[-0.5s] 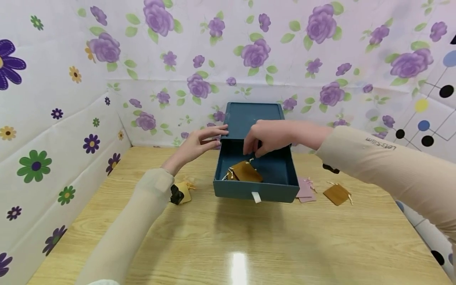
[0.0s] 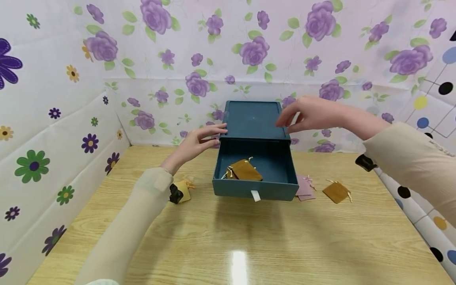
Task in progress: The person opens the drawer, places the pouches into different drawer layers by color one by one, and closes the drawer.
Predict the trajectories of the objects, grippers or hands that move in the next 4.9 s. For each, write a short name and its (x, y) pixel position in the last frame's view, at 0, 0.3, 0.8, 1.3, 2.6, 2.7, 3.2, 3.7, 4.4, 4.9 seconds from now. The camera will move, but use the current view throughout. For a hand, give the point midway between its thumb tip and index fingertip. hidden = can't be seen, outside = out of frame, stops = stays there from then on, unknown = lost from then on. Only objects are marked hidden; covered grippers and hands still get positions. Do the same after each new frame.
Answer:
right hand: (278, 131) (300, 126) (316, 130) (322, 145) (330, 178) (330, 179) (332, 186) (331, 186) (330, 186) (331, 181)

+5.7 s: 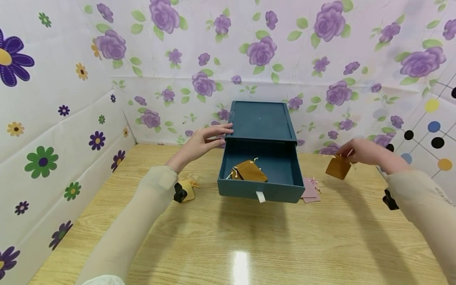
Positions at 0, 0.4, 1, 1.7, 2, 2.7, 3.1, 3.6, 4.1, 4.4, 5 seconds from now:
brown drawstring pouch: (338, 167) (336, 145) (326, 123) (305, 114) (294, 118) (265, 137) (259, 147) (259, 155) (258, 161) (258, 166) (253, 170)
right hand: (335, 158) (332, 135) (322, 112) (299, 102) (287, 107) (257, 125) (249, 135) (248, 142) (248, 148) (247, 153) (242, 159)

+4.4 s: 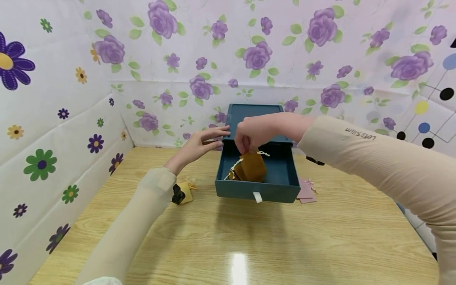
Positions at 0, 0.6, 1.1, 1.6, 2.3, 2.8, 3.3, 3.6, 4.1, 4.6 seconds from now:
right hand: (244, 154) (239, 160) (237, 161) (235, 161) (240, 153) (257, 155) (264, 174) (262, 189) (258, 197) (258, 196)

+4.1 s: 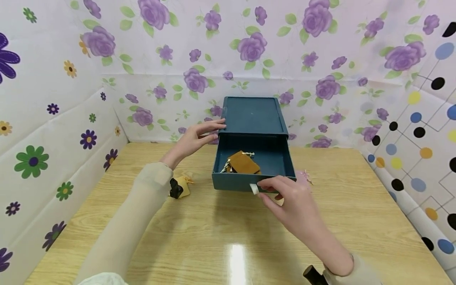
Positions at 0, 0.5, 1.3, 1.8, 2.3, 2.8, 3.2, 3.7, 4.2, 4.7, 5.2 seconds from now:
teal drawer with white pull tab: (254, 182) (254, 182) (254, 181) (255, 178) (255, 165) (254, 154) (253, 148) (253, 143) stops
right hand: (255, 190) (255, 189) (251, 188) (253, 184) (253, 173) (250, 161) (250, 155) (249, 149) stops

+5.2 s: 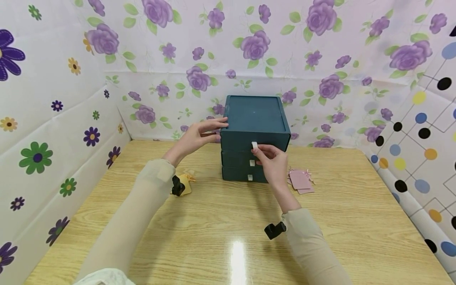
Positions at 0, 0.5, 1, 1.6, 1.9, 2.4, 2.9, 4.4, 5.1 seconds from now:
teal drawer with white pull tab: (252, 161) (252, 161) (252, 161) (252, 161) (251, 161) (251, 161) (251, 162) (252, 176) (252, 185)
right hand: (251, 147) (251, 147) (255, 157) (252, 164) (249, 164) (248, 164) (249, 166) (250, 182) (250, 193)

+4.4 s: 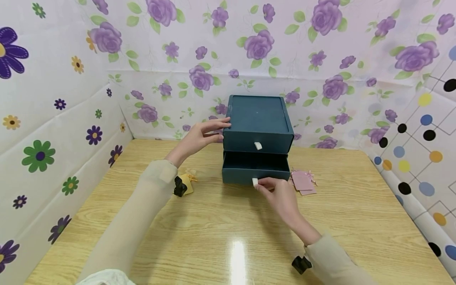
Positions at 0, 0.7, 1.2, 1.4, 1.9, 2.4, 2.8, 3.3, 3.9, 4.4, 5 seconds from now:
teal drawer with white pull tab: (255, 177) (256, 186) (257, 191) (257, 193) (256, 200) (255, 203) stops
right hand: (252, 183) (252, 194) (253, 198) (253, 200) (253, 208) (251, 212) (251, 213) (252, 213) (253, 214) (272, 223) (297, 193)

